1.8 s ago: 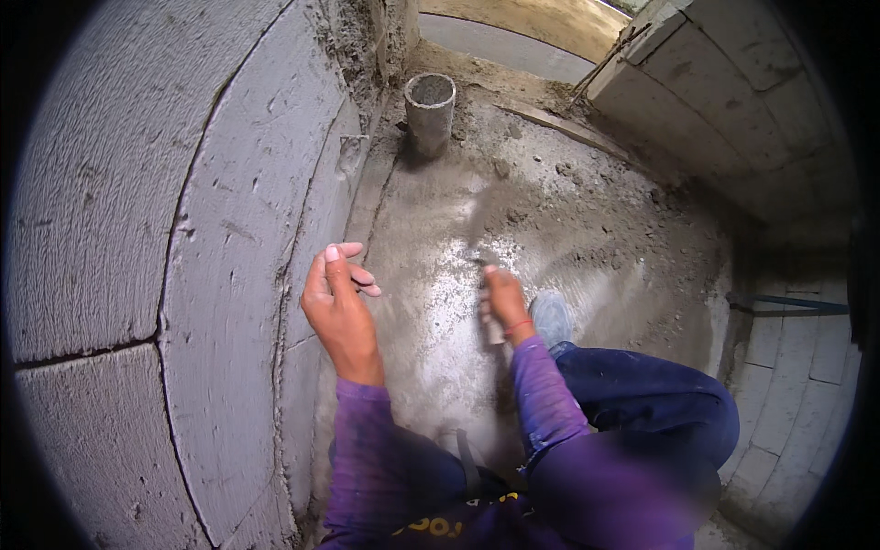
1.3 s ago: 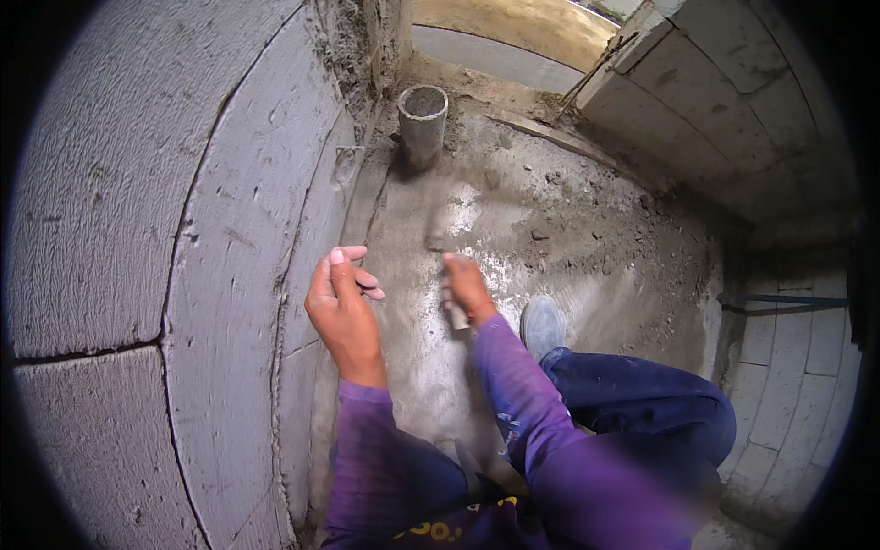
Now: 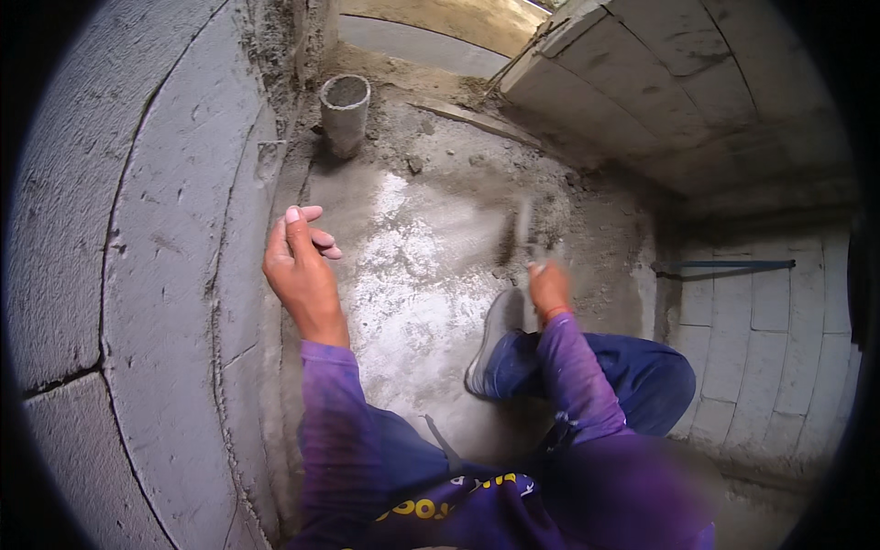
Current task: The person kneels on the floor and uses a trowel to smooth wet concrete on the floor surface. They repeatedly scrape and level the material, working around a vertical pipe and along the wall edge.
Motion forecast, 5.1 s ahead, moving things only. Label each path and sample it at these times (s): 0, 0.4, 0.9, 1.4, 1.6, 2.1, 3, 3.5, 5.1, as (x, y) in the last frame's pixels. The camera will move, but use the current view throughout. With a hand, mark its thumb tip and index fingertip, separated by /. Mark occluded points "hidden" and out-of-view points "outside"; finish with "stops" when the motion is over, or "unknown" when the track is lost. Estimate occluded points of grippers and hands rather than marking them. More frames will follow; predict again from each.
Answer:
metal trowel with wooden handle: (527, 250) (531, 249) (542, 250) (582, 264) (567, 265) (608, 253) (559, 219) (577, 232) (311, 199)
left hand: (295, 206)/(323, 209) (303, 202)/(332, 203) (309, 199)/(333, 204) (285, 220)/(305, 225) (268, 221)/(287, 226) (265, 238)/(282, 240) stops
right hand: (524, 267)/(535, 267) (535, 257)/(538, 264) (567, 264)/(574, 256) (587, 272)/(597, 271) (578, 276)/(588, 275) (605, 264)/(614, 267) (546, 225)/(551, 226) (579, 242)/(581, 242) (318, 211)/(321, 217)

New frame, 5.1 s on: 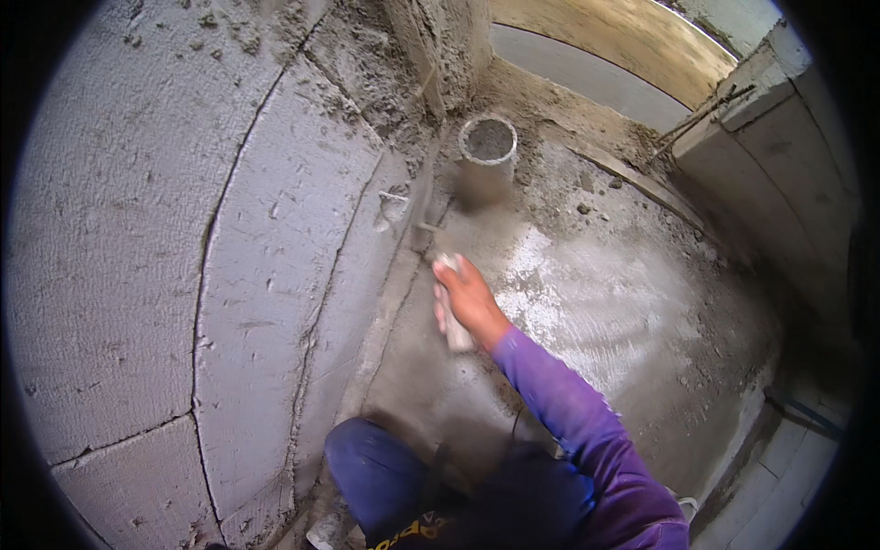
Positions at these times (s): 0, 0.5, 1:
metal trowel with wooden handle: (439, 247) (431, 226) (442, 251)
right hand: (440, 266)/(447, 264) (427, 244)/(437, 244) (432, 273)/(446, 266)

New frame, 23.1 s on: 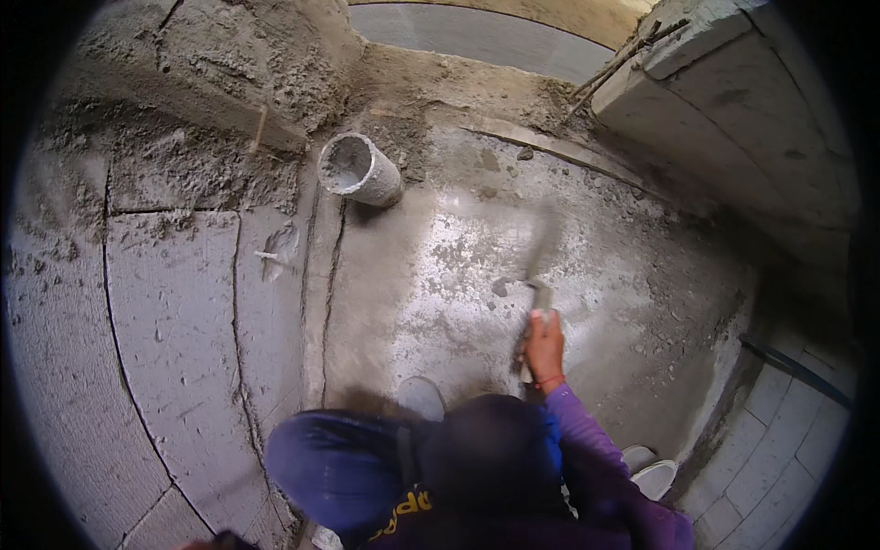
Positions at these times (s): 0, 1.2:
metal trowel with wooden handle: (540, 290) (593, 290)
right hand: (528, 312)/(531, 319) (602, 315)/(618, 312)

